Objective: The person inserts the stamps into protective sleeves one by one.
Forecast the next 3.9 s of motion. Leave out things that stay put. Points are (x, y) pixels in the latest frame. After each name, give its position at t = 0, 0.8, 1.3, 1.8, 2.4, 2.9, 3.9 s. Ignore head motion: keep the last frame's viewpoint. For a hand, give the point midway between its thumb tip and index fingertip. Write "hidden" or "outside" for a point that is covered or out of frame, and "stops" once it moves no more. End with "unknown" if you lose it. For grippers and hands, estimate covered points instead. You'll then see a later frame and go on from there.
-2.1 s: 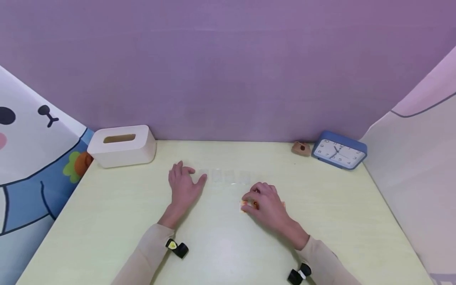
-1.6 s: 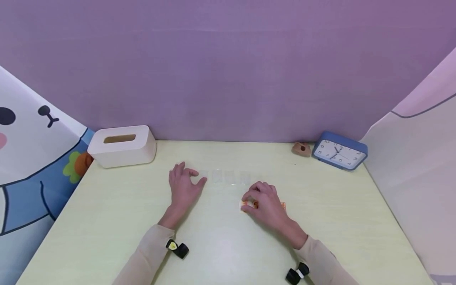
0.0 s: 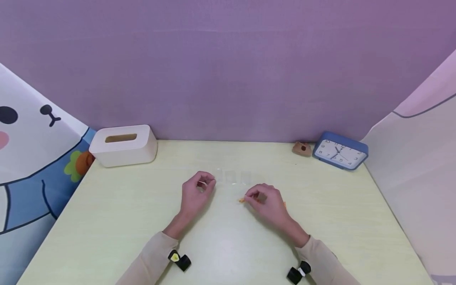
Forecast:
orange and white stamp: (242, 200) (247, 189) (244, 189) stops
clear plastic sleeve: (217, 179) (231, 185) (233, 190) stops
left hand: (213, 182) (227, 192) stops
right hand: (244, 199) (251, 189) (249, 191) stops

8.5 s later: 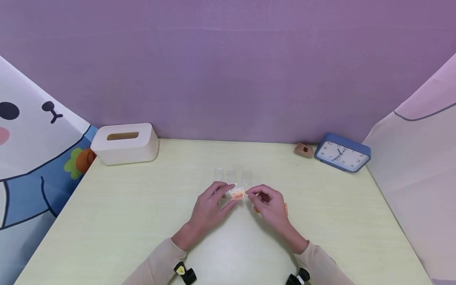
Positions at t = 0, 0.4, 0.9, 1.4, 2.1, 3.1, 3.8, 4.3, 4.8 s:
orange and white stamp: (239, 194) (238, 194) (237, 194) (234, 192) (242, 200) (207, 179) (203, 174) stops
clear plastic sleeve: (237, 193) (237, 193) (237, 193) (234, 191) (242, 199) (206, 179) (203, 174) stops
left hand: (235, 195) (235, 195) (234, 194) (233, 193) (238, 201) (201, 182) (195, 177) (194, 174) (200, 175)
right hand: (246, 196) (245, 196) (245, 196) (245, 195) (244, 196) (260, 202) stops

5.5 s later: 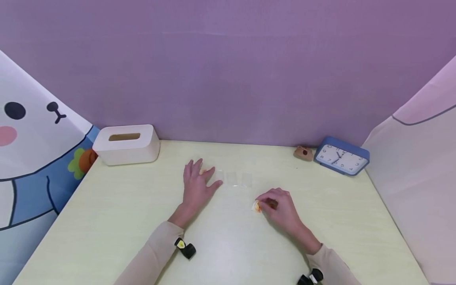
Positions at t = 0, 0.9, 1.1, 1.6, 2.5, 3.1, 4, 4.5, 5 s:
orange and white stamp: (256, 207) (255, 204) (256, 203) (256, 201) (253, 202) (253, 198) (250, 192) (248, 194) (247, 196)
clear plastic sleeve: (219, 177) (220, 177) (222, 178) (227, 181) (235, 189) (239, 192) (241, 195) stops
left hand: (216, 176) (218, 177) (220, 178) (224, 185) (231, 192) (234, 195) stops

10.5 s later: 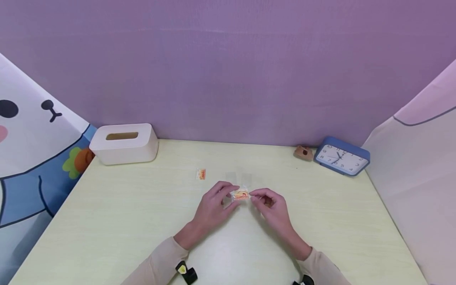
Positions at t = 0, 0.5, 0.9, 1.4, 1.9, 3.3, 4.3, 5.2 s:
orange and white stamp: (242, 195) (245, 198) (245, 200) (240, 193) (229, 187) (215, 177) (216, 176) hidden
clear plastic sleeve: (240, 195) (244, 198) (244, 200) (240, 193) (229, 187) (215, 177) (215, 176) hidden
left hand: (238, 197) (241, 201) (240, 201) (234, 195) (223, 190) (208, 180) (209, 176) (226, 177)
right hand: (250, 197) (251, 198) (250, 199) (253, 197) (261, 197) (268, 209) (270, 203) (271, 201)

